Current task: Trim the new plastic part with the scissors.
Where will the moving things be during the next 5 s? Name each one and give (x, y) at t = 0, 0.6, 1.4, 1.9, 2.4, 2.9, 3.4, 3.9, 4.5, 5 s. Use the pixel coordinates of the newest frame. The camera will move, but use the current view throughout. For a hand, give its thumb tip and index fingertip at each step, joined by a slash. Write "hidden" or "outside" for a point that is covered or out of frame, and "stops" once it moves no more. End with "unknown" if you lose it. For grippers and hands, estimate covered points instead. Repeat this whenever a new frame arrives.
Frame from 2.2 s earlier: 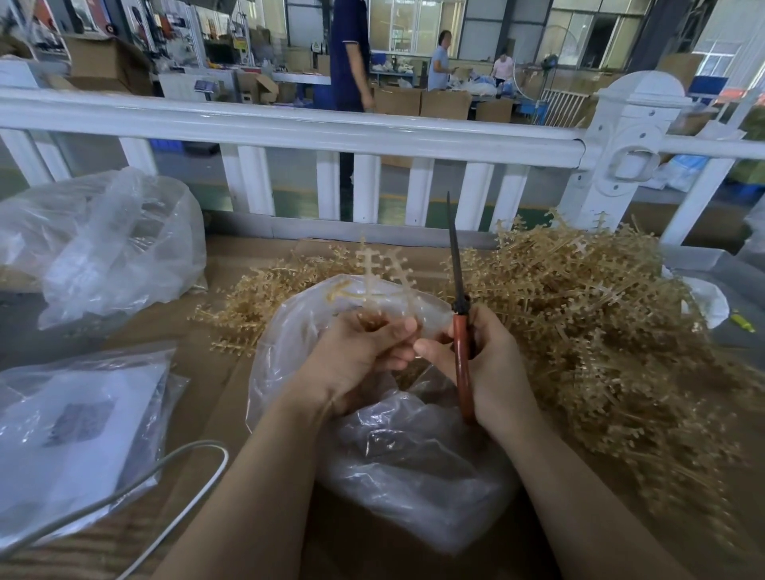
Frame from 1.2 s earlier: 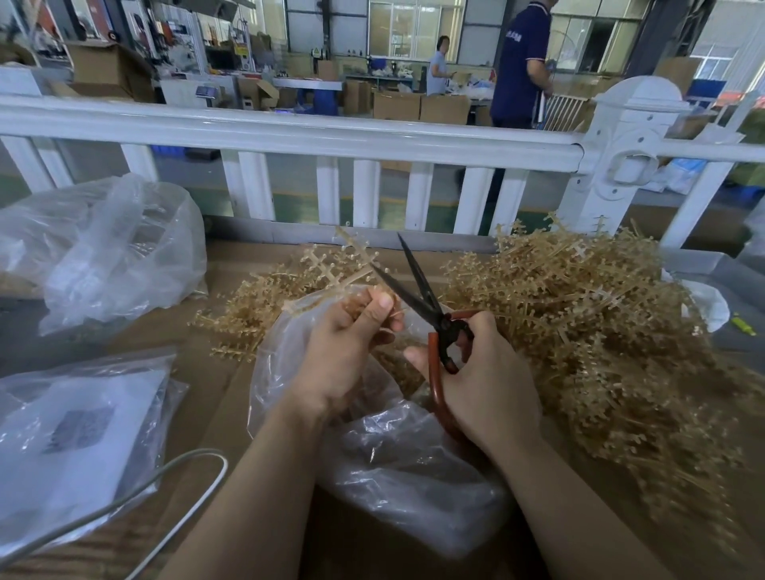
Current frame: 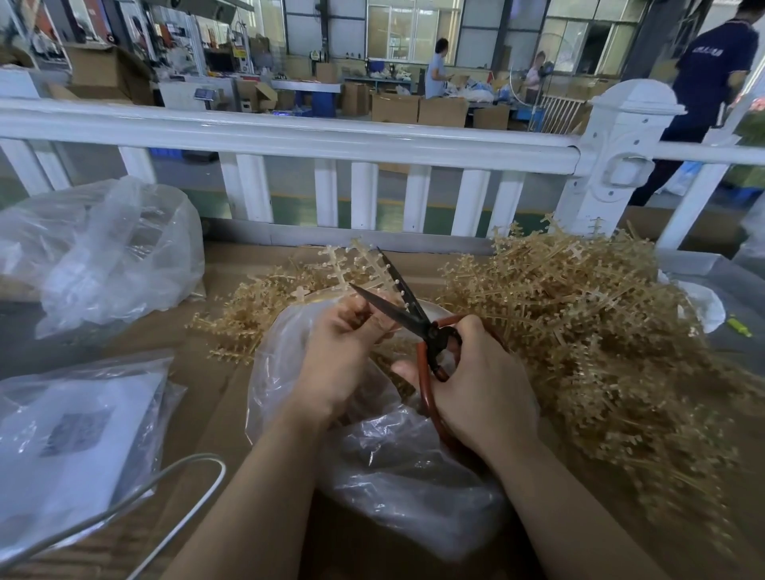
left hand: (396, 313)/(406, 315) (397, 316)/(406, 313) (396, 315)/(399, 317) (396, 304)/(400, 305) (396, 305)/(397, 307) (392, 304)/(399, 308) (385, 305)/(395, 307) (380, 315)/(383, 321) (389, 311)/(393, 309) (383, 309)/(390, 309)

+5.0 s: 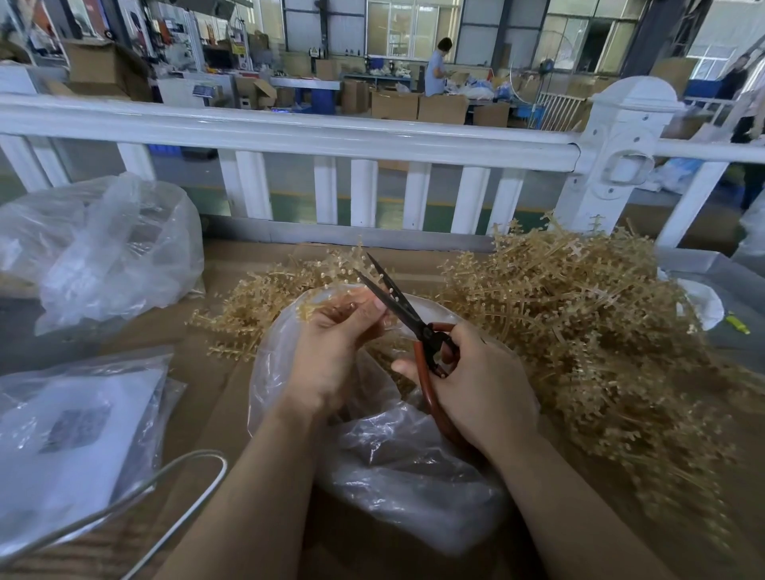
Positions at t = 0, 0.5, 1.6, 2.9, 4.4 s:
tan plastic sprig: (350, 285) (352, 288) (350, 286) (358, 300) (360, 302)
left hand: (384, 306)/(390, 306) (386, 309)/(390, 309) (380, 304)/(376, 300) (390, 322)/(390, 319) (386, 322)/(387, 316)

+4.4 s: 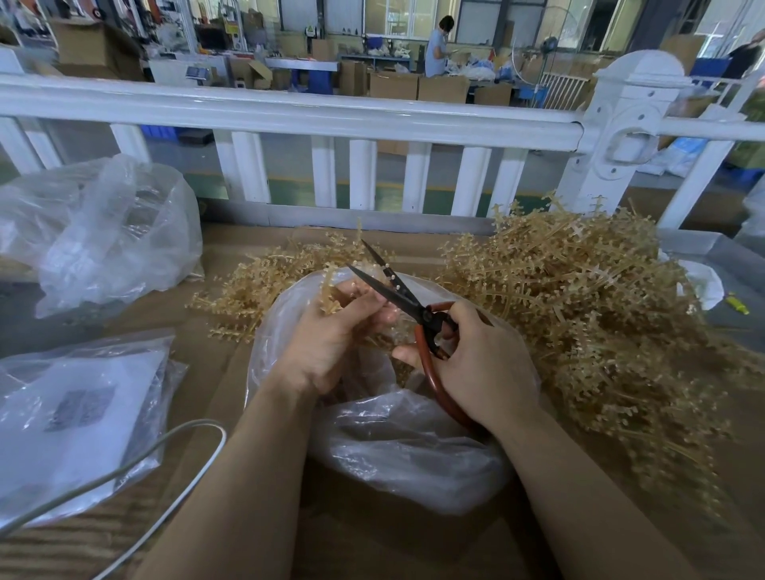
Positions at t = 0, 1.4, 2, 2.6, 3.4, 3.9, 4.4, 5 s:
red-handled scissors: (427, 317) (426, 314) (427, 314) (424, 316) (423, 315) (425, 316) (444, 300) (463, 295)
tan plastic sprig: (359, 282) (363, 286) (363, 287) (360, 289) (359, 289) (361, 289) (371, 293) (405, 297)
left hand: (385, 302)/(386, 296) (396, 305)/(397, 304) (394, 295)/(389, 286) (387, 301)/(386, 300) (383, 303)/(383, 302) (382, 302)/(385, 297) (397, 302)/(394, 294) (422, 306)/(427, 312)
right hand: (398, 344)/(438, 322) (394, 348)/(436, 322) (397, 347)/(433, 333) (390, 354)/(434, 336) (387, 352)/(432, 336) (392, 355)/(435, 339) (412, 328)/(425, 309) (428, 321)/(439, 322)

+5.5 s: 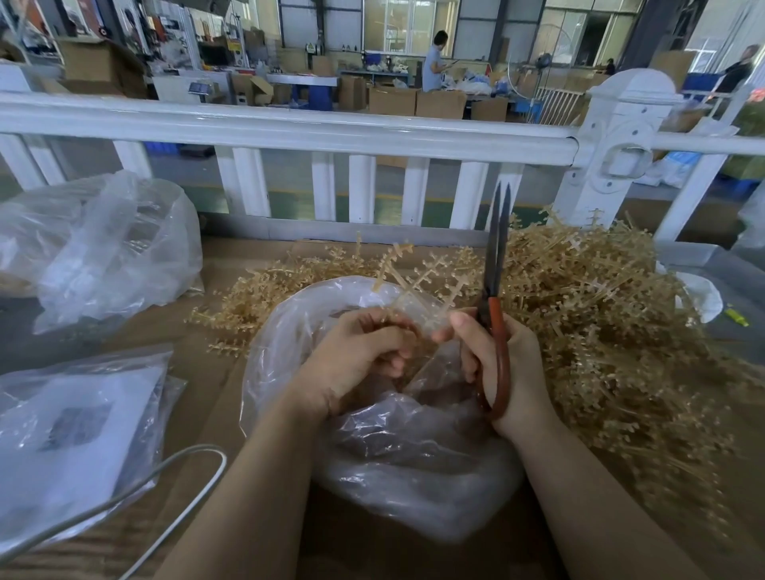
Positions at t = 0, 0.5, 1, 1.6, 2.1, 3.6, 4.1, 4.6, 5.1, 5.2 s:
red-handled scissors: (491, 301) (486, 301) (482, 302) (463, 309) (429, 323) stops
tan plastic sprig: (424, 299) (415, 294) (432, 313) (424, 306) (378, 264) (381, 263) (388, 266) stops
left hand: (420, 349)/(420, 338) (403, 331)/(402, 334) (432, 341)/(425, 335) (419, 328)/(414, 318) (373, 289)/(374, 275) (384, 304)/(376, 273) stops
right hand: (451, 311)/(449, 326) (447, 325)/(450, 324) (432, 331)/(445, 327) (414, 339)/(435, 325) (394, 354)/(423, 333) (391, 357)/(418, 336) (390, 356)/(419, 335) (391, 357)/(430, 335) stops

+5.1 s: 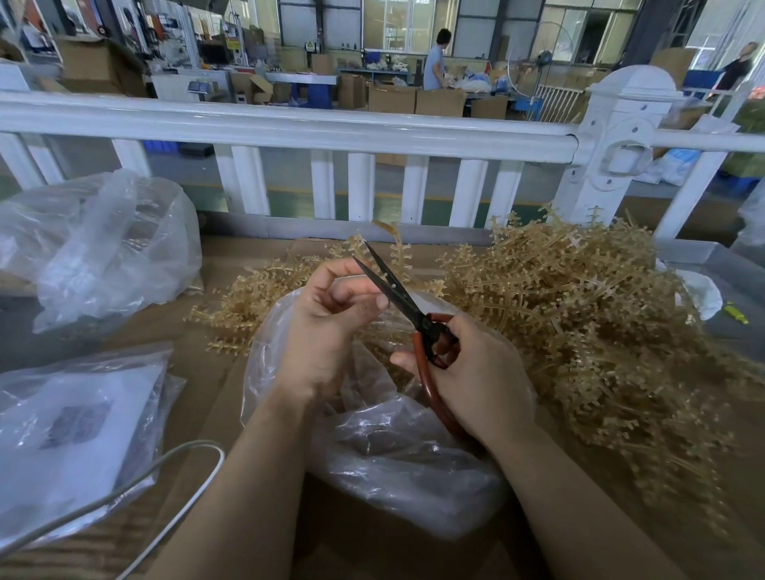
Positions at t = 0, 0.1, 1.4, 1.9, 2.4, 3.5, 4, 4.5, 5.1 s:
tan plastic sprig: (391, 265) (391, 265) (383, 267) (381, 268) (381, 269) (378, 270) (381, 269) (374, 271) (389, 281)
left hand: (386, 304)/(371, 271) (386, 304)/(370, 269) (386, 304)/(356, 289) (367, 292)/(376, 302) (370, 291)/(381, 300) (375, 296)/(386, 299) (374, 294)/(382, 301) (361, 290)/(367, 286) (368, 300)/(370, 302)
right hand: (394, 355)/(429, 334) (392, 353)/(425, 335) (394, 354)/(434, 346) (392, 355)/(423, 337) (397, 352)/(439, 345) (393, 354)/(441, 340) (398, 345)/(449, 345) (401, 343)/(441, 343) (393, 355)/(439, 335)

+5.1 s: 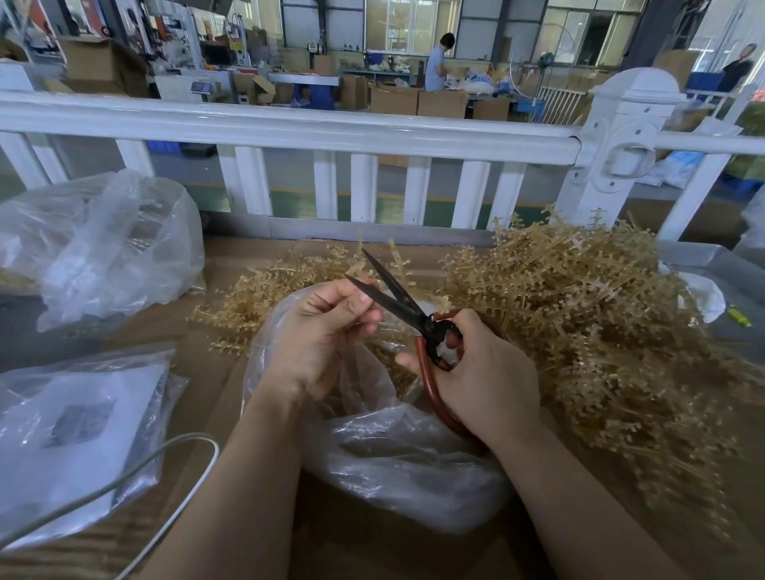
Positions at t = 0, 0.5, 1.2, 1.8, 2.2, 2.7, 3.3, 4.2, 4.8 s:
red-handled scissors: (428, 326) (429, 325) (428, 325) (426, 329) (424, 331) (425, 331) (426, 332) (425, 331) (409, 355)
tan plastic sprig: (392, 281) (403, 287) (405, 286) (406, 288) (395, 289) (393, 294) (385, 290) (383, 285) (365, 284)
left hand: (371, 301)/(373, 302) (385, 313)/(396, 312) (386, 308)/(388, 313) (386, 316)/(389, 315) (374, 302)/(377, 296) (368, 296)/(376, 290) (370, 301)/(378, 301) (375, 289)/(385, 294) (317, 275)/(334, 286)
right hand: (395, 356)/(442, 336) (393, 355)/(450, 344) (402, 355)/(447, 343) (395, 362)/(443, 344) (394, 360)/(435, 345) (395, 361)/(428, 339) (398, 364)/(426, 339) (396, 363)/(432, 337) (383, 386)/(412, 349)

